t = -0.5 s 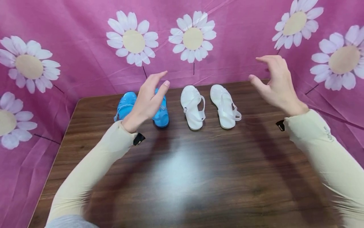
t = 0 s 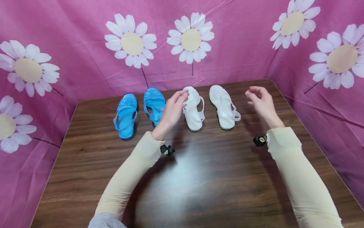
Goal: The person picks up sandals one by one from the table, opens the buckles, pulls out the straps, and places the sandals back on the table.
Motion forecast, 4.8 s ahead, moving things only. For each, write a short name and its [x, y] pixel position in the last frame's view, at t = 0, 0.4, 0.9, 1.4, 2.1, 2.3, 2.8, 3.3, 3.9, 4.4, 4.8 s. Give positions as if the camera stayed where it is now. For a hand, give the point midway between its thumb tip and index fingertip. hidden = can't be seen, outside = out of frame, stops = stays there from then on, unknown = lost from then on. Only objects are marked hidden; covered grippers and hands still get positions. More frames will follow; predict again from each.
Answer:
white jelly sandal: [223, 106] [223, 106] [223, 106] [223, 106] [223, 107] [223, 108] [222, 109] [223, 109] [225, 100] [224, 94] [212, 97]
left hand: [191, 91] [210, 103] [226, 115] [227, 113] [225, 110] [226, 110] [228, 112] [227, 115] [229, 110] [225, 108] [210, 111]
right hand: [254, 89] [247, 100] [241, 106] [238, 106] [236, 109] [235, 109] [235, 112] [236, 114] [238, 109] [237, 106] [226, 110]

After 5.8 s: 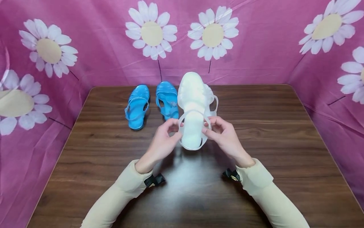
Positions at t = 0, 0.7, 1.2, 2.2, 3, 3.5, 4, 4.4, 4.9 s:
white jelly sandal: [193, 110] [187, 129] [187, 140] [190, 146] stops
left hand: [185, 129] [180, 147] [182, 159] [185, 160] [190, 148] [200, 145] [198, 152] [198, 152] [202, 154]
right hand: [208, 129] [201, 143] [201, 153] [204, 157] stops

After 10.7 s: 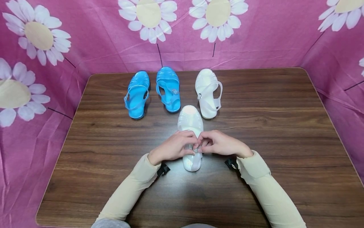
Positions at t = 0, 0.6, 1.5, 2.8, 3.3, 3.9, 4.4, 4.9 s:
left hand: [199, 154] [201, 150] [199, 146] [200, 144] [199, 144] stops

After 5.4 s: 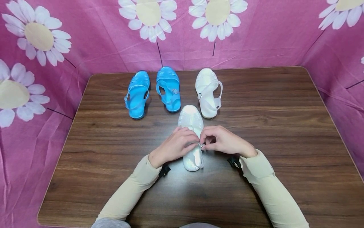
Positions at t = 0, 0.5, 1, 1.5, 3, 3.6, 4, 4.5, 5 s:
left hand: [203, 145] [201, 145] [199, 143] [193, 138] [198, 146] [193, 135] [184, 129] [188, 135] [188, 133]
right hand: [206, 148] [205, 148] [205, 148] [207, 149] [208, 139] [208, 139] [207, 138] [203, 136] [202, 136]

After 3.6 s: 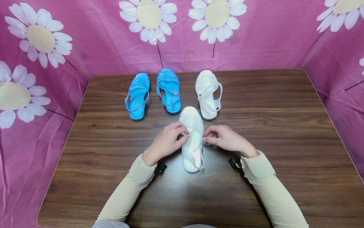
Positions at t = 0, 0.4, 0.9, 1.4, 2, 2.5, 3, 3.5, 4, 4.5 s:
white jelly sandal: [192, 138] [192, 138] [192, 138] [192, 139] [191, 136] [190, 129] [194, 124] [196, 121] [205, 115] [220, 108]
left hand: [193, 136] [184, 130] [188, 136] [188, 134] [187, 131] [186, 125] [189, 123] [190, 121] [199, 115] [213, 108]
right hand: [208, 140] [207, 139] [203, 137] [202, 137] [202, 133] [204, 128] [209, 124] [211, 123] [219, 117] [234, 109]

